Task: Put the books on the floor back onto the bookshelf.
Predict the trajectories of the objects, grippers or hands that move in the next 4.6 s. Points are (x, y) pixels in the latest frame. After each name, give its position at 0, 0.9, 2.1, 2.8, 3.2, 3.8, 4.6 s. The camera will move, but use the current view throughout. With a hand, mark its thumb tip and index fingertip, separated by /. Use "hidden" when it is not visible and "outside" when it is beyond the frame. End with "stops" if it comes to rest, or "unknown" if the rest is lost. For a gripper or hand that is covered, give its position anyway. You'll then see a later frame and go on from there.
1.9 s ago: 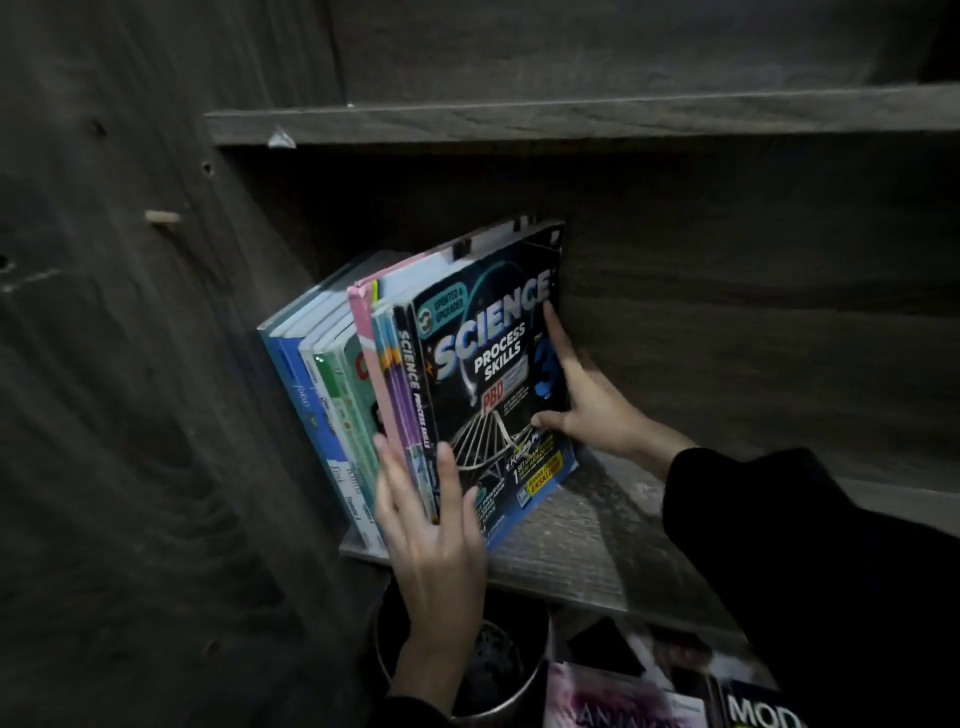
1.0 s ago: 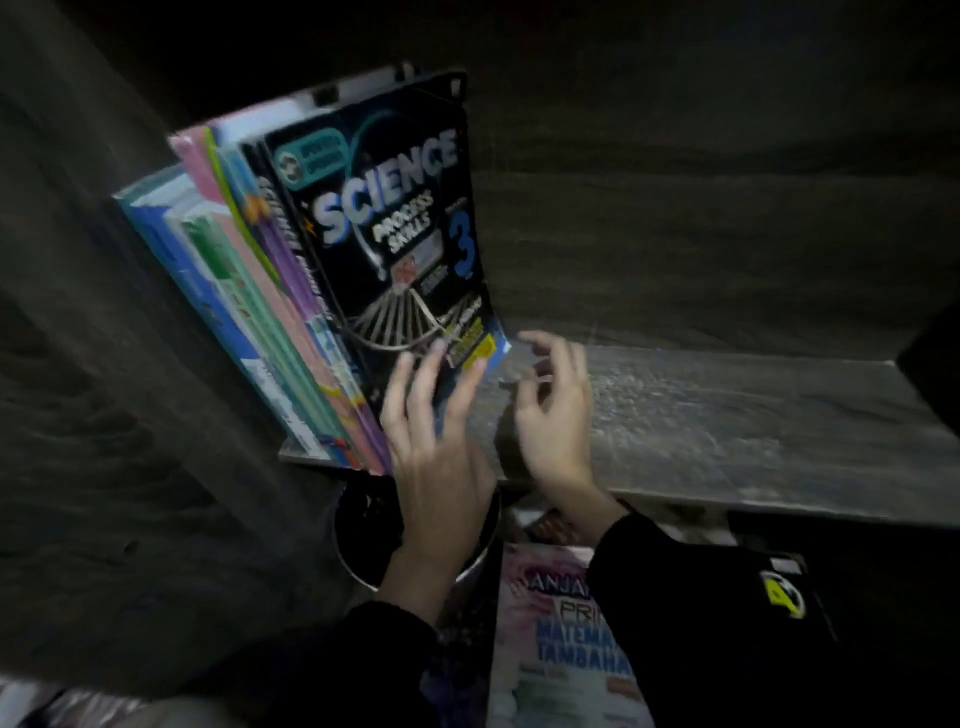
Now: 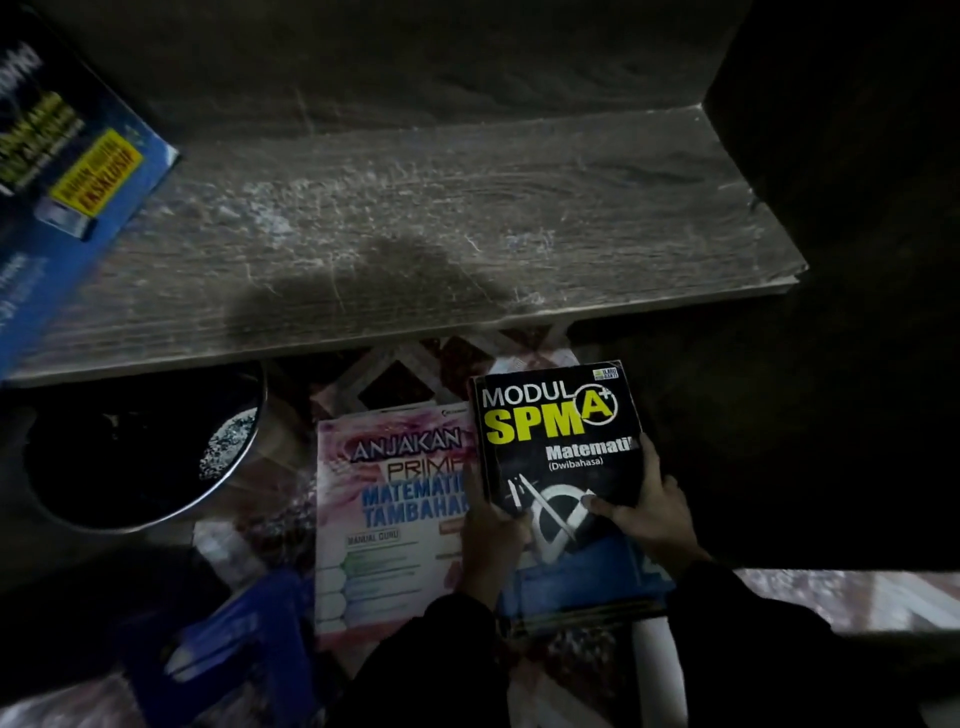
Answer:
book stack with black Modul SPM cover: (567, 495) (538, 572) outside outside outside stops
left hand: (528, 515)/(471, 458) (491, 549)/(453, 490) unknown
right hand: (584, 498)/(644, 430) (587, 596)/(588, 570) (61, 69)/outside (115, 171)/outside (239, 282)/(206, 271) (410, 532)/(464, 473) (429, 531)/(475, 461)

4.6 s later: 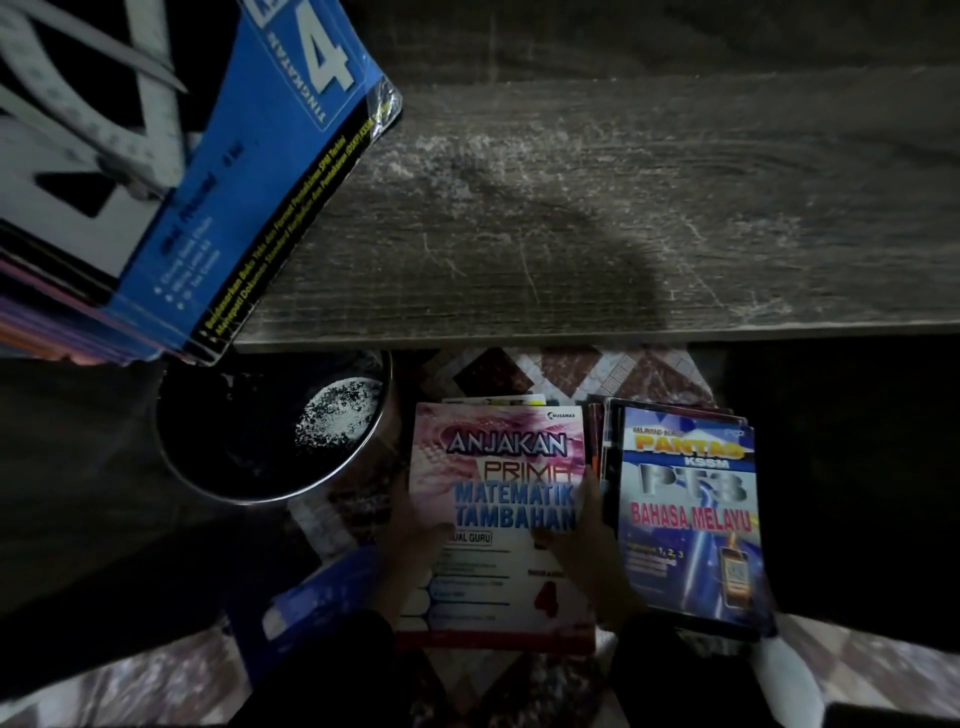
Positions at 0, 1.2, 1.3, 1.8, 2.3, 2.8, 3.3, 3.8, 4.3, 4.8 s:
book stack with pink Anjakan Prima cover: (499, 522) (498, 521) (503, 518) (499, 521) (510, 518) (560, 555) (716, 533) outside outside (292, 8)
left hand: (459, 532)/(417, 475) (456, 509)/(465, 494) (457, 505)/(467, 494) (455, 506)/(468, 495) (475, 499)/(443, 449) (504, 567)/(492, 505) unknown
right hand: (531, 535)/(583, 466) (529, 514)/(549, 460) (539, 506)/(559, 462) (538, 516)/(531, 482) (548, 521)/(570, 441) (599, 567)/(641, 432) unknown

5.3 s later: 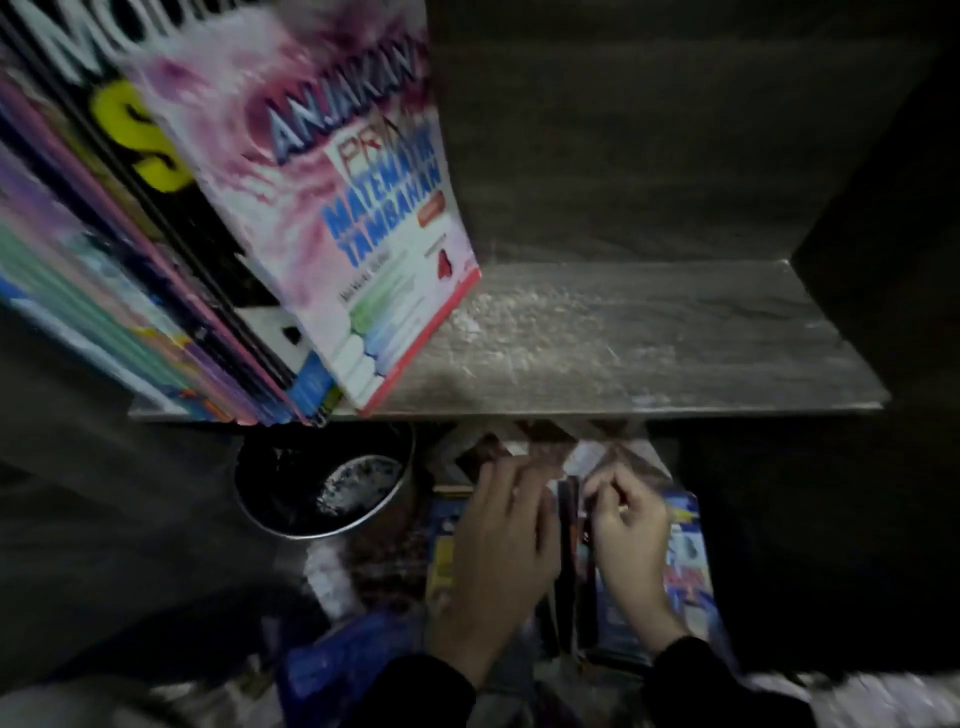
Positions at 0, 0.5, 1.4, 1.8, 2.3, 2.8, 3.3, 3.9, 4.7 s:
book stack with blue Pantas Bahasa Melayu cover: (660, 570) (648, 570) (634, 572) (635, 577) (637, 587) (674, 692) (683, 339) (473, 155) (448, 231)
left hand: (544, 495)/(551, 473) (632, 582)/(597, 532) (607, 573)/(567, 542) (598, 579)/(555, 529) (600, 584)/(594, 533) (590, 621)/(574, 544) (567, 399)/(556, 251) (464, 277)/(435, 181) (466, 367)/(395, 279)
right hand: (604, 492)/(585, 501) (654, 558)/(686, 553) (637, 587)/(682, 561) (648, 560)/(689, 562) (645, 591)/(685, 536) (708, 704)/(676, 554) (665, 418)/(723, 164) (526, 244)/(538, 50) (492, 289)/(530, 224)

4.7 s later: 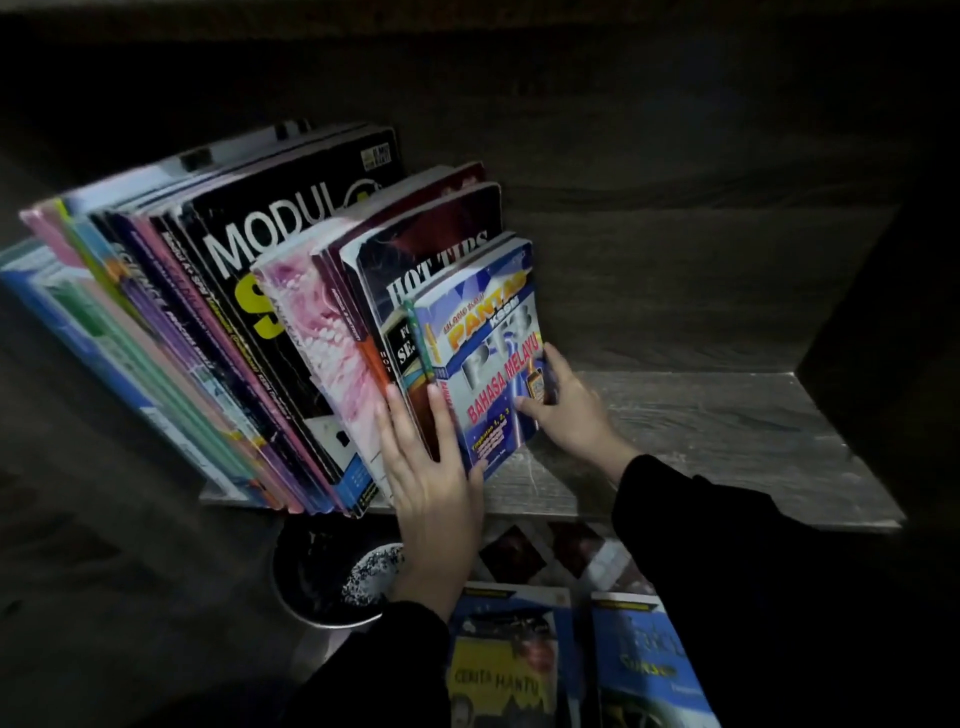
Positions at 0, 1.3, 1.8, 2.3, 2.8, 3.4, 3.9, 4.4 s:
book stack with blue Pantas Bahasa Melayu cover: (473, 360) (443, 360) stops
book stack with yellow Cerita Hantu cover: (507, 675) (507, 706) (517, 706) outside (650, 528) (528, 351) (517, 356) (524, 348)
left hand: (487, 467)/(428, 391) (499, 713)/(447, 676) (503, 694)/(467, 638) outside/(551, 702) (629, 579)/(593, 399) (534, 419)/(516, 353) (526, 441)/(497, 384) (544, 472)/(552, 399)
right hand: (512, 396)/(547, 340) (514, 721)/(571, 663) (524, 704)/(555, 639) outside (750, 620)/(723, 410) (576, 363)/(580, 265) (579, 363)/(589, 272) (633, 392)/(625, 341)

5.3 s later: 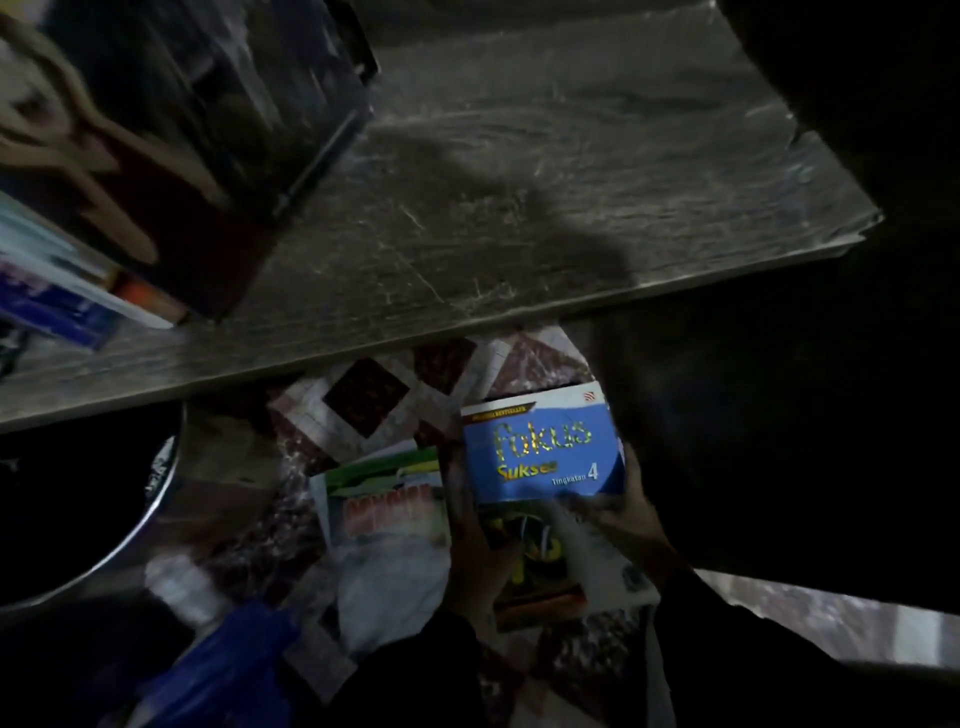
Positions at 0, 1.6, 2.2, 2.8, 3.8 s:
book stack with Fokus Sukses Biologi cover: (552, 503) (546, 518) outside hidden outside
left hand: (525, 543)/(462, 470) (518, 495)/(473, 433) (419, 657)/(395, 550) unknown
right hand: (562, 497)/(616, 435) (571, 527)/(574, 495) outside/(570, 549) unknown

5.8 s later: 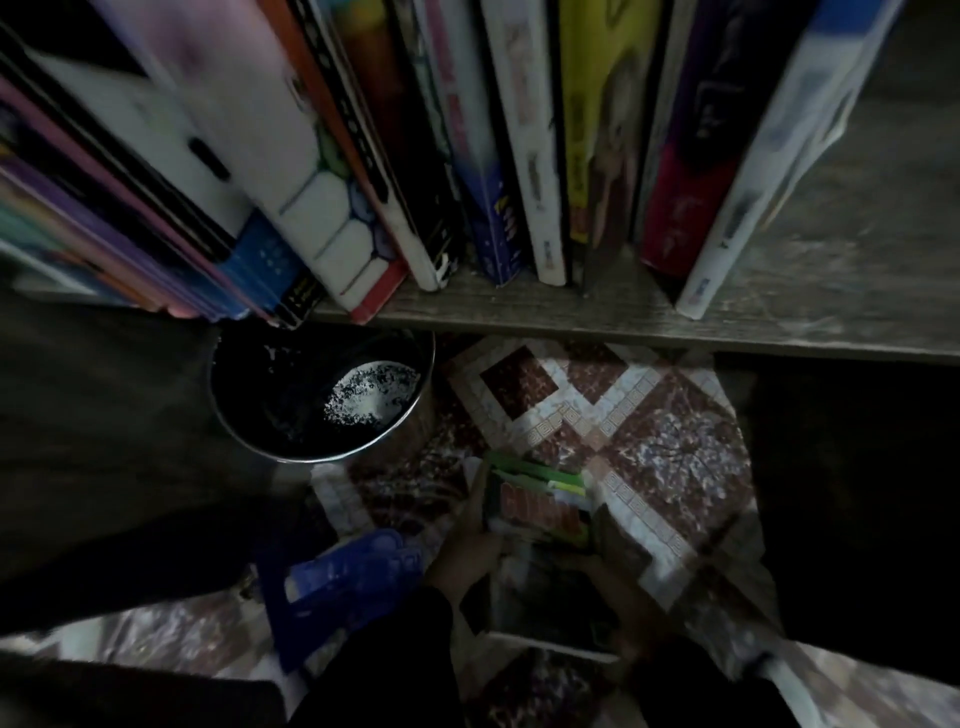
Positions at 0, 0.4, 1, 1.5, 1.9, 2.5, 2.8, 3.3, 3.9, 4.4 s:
book stack with black Modul SPM cover: (158, 188) (158, 188) (158, 188) (158, 188) (158, 188) (158, 188) (158, 188) (158, 188) outside outside
book stack with pink Anjakan Prima cover: (270, 150) (270, 150) (270, 150) (270, 150) (270, 150) (270, 150) (270, 150) (270, 150) (380, 63) (371, 60)
book stack with blue Pantas Bahasa Melayu cover: (427, 143) (427, 143) (427, 143) (427, 143) (427, 143) (427, 143) (427, 143) (427, 143) (486, 69) (482, 67)
small book stack with green Concise cover: (543, 558) (629, 637) outside outside outside outside stops
left hand: (514, 542)/(492, 465) (551, 581)/(578, 543) unknown

